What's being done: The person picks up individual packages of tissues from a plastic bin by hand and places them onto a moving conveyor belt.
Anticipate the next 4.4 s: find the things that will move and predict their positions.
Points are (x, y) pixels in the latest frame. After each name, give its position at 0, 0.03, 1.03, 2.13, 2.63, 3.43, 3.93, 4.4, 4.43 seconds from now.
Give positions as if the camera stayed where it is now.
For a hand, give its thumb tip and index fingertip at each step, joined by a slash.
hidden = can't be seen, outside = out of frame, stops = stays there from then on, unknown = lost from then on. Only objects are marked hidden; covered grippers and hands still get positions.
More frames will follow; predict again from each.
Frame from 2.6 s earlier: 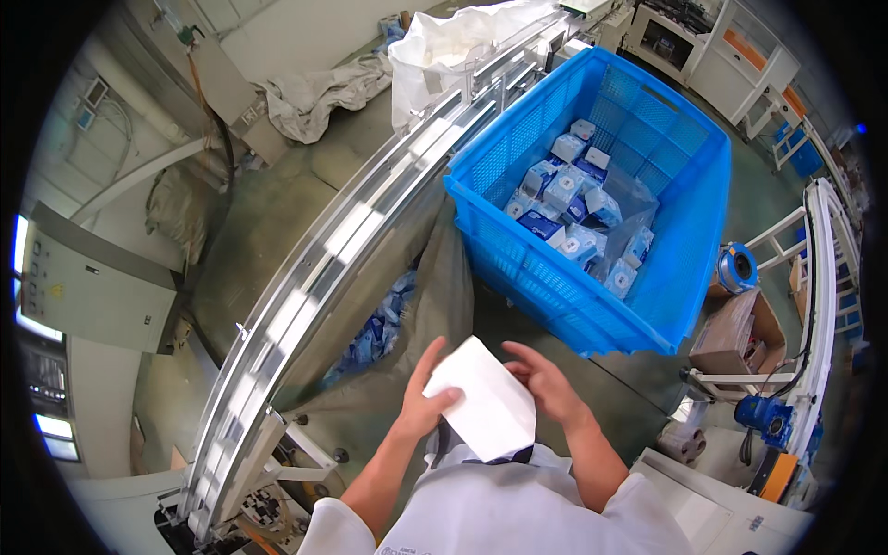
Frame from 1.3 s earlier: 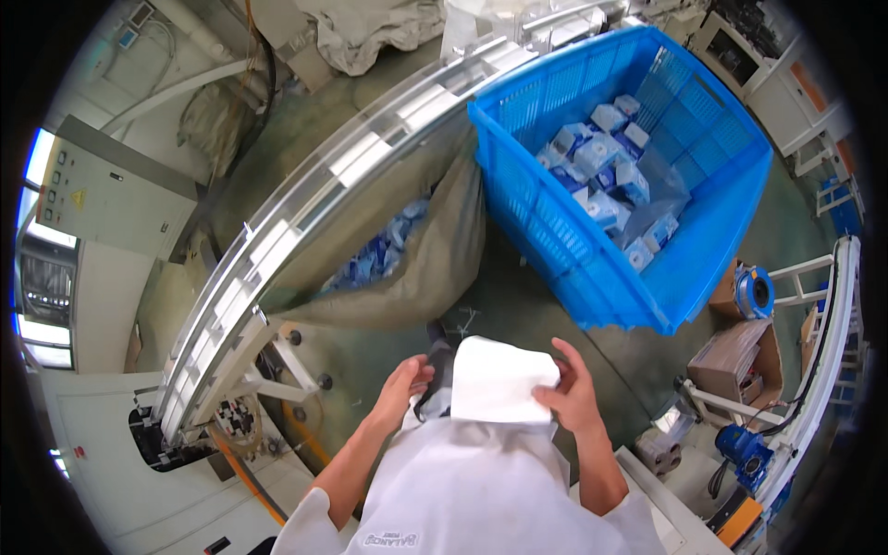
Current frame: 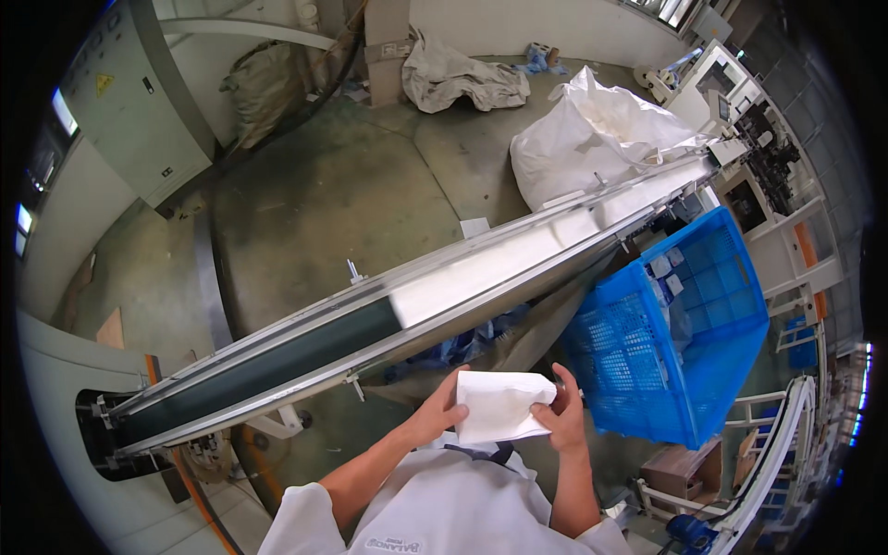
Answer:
white tissue stack: (502, 405) (500, 403) (442, 289) hidden hidden hidden hidden hidden hidden
pack of white tissues: hidden hidden hidden (623, 355) (688, 311) (594, 344) (600, 394) (588, 458) (586, 460)
blue plastic tissue wrapper: hidden hidden hidden (623, 355) (690, 314) (592, 347) (583, 402) (618, 417) (614, 421)
left hand: (466, 403)/(474, 371) (468, 407)/(471, 370) (401, 295)/(409, 278) (548, 330)/(536, 326) (678, 315)/(684, 280) (592, 332)/(577, 316) (613, 401)/(613, 360) (576, 450)/(562, 436) (575, 455)/(562, 441)
right hand: (532, 410)/(555, 366) (529, 408)/(553, 365) (504, 262)/(458, 264) (636, 351)/(637, 359) (705, 312)/(692, 315) (625, 348)/(627, 350) (615, 393)/(600, 389) (629, 448)/(622, 440) (628, 447)/(620, 442)

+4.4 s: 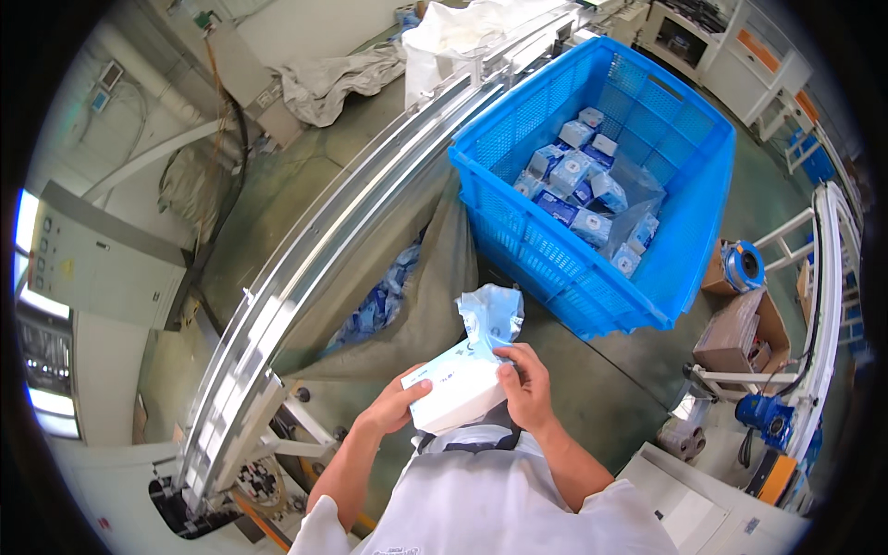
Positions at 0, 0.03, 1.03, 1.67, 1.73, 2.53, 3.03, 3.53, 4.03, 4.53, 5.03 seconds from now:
pack of white tissues: (457, 387) (456, 391) (399, 363) (387, 324) (405, 318) (460, 355) (462, 302) (402, 297) (352, 336) (314, 305) (296, 322)
blue plastic tissue wrapper: (483, 327) (480, 335) (403, 312) (332, 298) (342, 304) hidden hidden hidden hidden hidden hidden
left hand: (428, 382)/(439, 368) (429, 388)/(440, 374) (370, 373)/(403, 361) (360, 325)/(373, 306) (369, 313)/(377, 303) (399, 310)/(396, 309) (418, 362)/(389, 347) (396, 346)/(395, 323) (321, 352)/(334, 307) (258, 307)/(280, 286) (273, 293)/(285, 285)
right hand: (502, 363)/(499, 355) (504, 362)/(499, 358) (422, 330)/(425, 331) (405, 340)/(433, 282) (423, 333)/(457, 282) (488, 356)/(518, 292) (491, 331)/(525, 289) (402, 364)/(390, 330) (407, 238)/(393, 236) (325, 324)/(346, 255) (293, 290)/(325, 236)

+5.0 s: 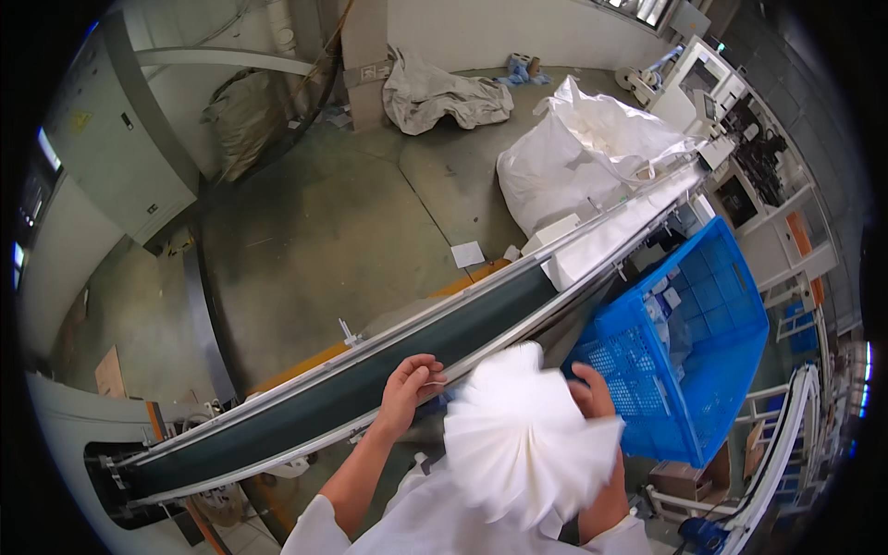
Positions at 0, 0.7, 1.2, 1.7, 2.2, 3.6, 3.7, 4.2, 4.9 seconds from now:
pack of white tissues: (524, 433) (490, 292) hidden hidden hidden hidden hidden hidden hidden
pack of white tissues: hidden hidden (636, 412) (610, 424) (680, 359) (560, 480) (556, 478) (519, 443) (579, 426)
blue plastic tissue wrapper: hidden hidden (636, 412) (610, 424) (679, 361) (558, 480) (548, 477) (511, 445) (579, 429)
left hand: (423, 354)/(433, 346) (450, 308)/(448, 309) (475, 315)/(457, 320) (523, 363)/(505, 360) (581, 337)/(575, 328) (601, 491)/(598, 461) (609, 488)/(604, 463) (574, 462)/(569, 452) (543, 441)/(552, 441)
right hand: (555, 409)/(574, 350) (552, 283)/(548, 250) (652, 374)/(648, 374) (614, 416)/(612, 424) (689, 368)/(692, 357) (591, 453)/(584, 453) (595, 460)/(582, 460) (635, 443)/(620, 436) (576, 455)/(573, 446)

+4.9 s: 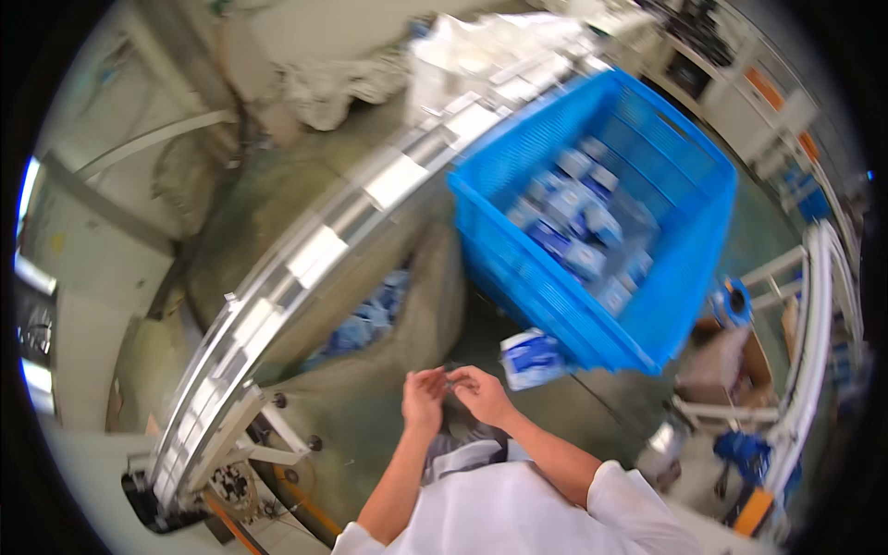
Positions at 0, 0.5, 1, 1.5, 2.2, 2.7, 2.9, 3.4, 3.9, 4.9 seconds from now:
pack of white tissues: (531, 358) (516, 374) (516, 374) (518, 379) (478, 413) (481, 461) (458, 468) (393, 400) (377, 375) (319, 366)
blue plastic tissue wrapper: (531, 361) (519, 377) (519, 377) (524, 383) (483, 408) (467, 463) (435, 472) (363, 385) (352, 343) (362, 333)
left hand: (417, 373)/(431, 374) (423, 431)/(424, 432) (490, 389)/(487, 388) (514, 370)/(512, 375) (459, 394)/(476, 397) (446, 438)/(450, 435) (413, 436)/(425, 438) (361, 361)/(366, 350) (350, 327)/(360, 316) (335, 388)/(317, 369)
right hand: (461, 386)/(456, 376) (518, 471)/(518, 469) (517, 390)/(540, 393) (520, 384)/(533, 381) (487, 411)/(497, 392) (482, 482)/(503, 431) (460, 496)/(471, 441) (400, 417)/(417, 361) (398, 346)/(402, 317) (406, 311)/(380, 327)

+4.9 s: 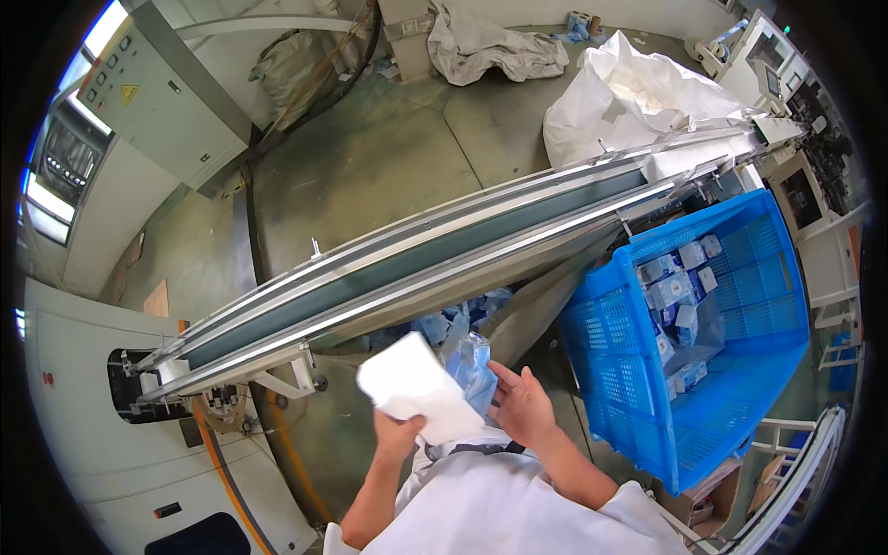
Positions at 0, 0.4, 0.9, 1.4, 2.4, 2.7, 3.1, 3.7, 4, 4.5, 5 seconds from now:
pack of white tissues: (416, 390) (371, 386) (385, 375) (447, 377) (472, 499) (487, 482) (529, 508) (478, 495) (414, 460) (353, 389) (307, 359)
blue plastic tissue wrapper: (472, 370) (478, 312) hidden hidden hidden hidden hidden hidden hidden hidden hidden
left hand: (424, 415)/(402, 379) (356, 406)/(367, 382) (382, 398)/(378, 367) (439, 400)/(435, 344) (456, 491)/(464, 435) (463, 495)/(436, 436) (419, 450)/(406, 415) (416, 433)/(413, 410) (346, 379)/(398, 382) (325, 403)/(339, 360) (285, 352)/(300, 308)
right hand: (525, 366)/(486, 365) (474, 320)/(481, 306) (444, 335)/(451, 327) (440, 402)/(476, 357) (501, 508)/(519, 440) (510, 493)/(533, 430) (543, 499)/(572, 429) (506, 506)/(528, 428) (438, 467)/(462, 396) (405, 396)/(429, 349) (426, 344)/(431, 326)

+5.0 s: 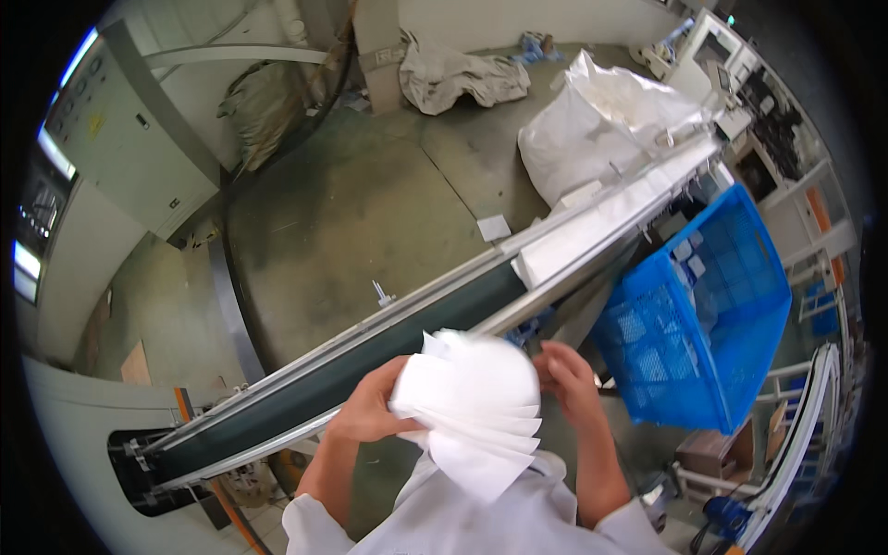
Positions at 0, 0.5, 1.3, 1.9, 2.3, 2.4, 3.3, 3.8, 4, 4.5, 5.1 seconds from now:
pack of white tissues: (469, 409) (450, 299) hidden hidden hidden hidden hidden hidden hidden hidden hidden
light blue tissue pack: hidden hidden (636, 381) (729, 295) (699, 282) (663, 270) (604, 385) (585, 388) (599, 391) (613, 441) (610, 396)
left hand: (425, 411)/(425, 358) (434, 310)/(437, 312) (567, 336)/(555, 336) (729, 277)/(714, 258) (689, 252)/(677, 252) (653, 246)/(648, 250) (588, 372)/(586, 368) (566, 400)/(573, 389) (578, 414)/(582, 397) (607, 431)/(590, 406) (575, 380)/(577, 368)
right hand: (549, 363)/(540, 347) (588, 305)/(566, 298) (642, 374)/(637, 371) (742, 287)/(728, 274) (726, 264)/(711, 258) (720, 272)/(709, 263) (639, 348)/(637, 360) (642, 374)/(621, 374) (618, 421)/(622, 405) (641, 454)/(641, 447) (617, 459)/(619, 457)

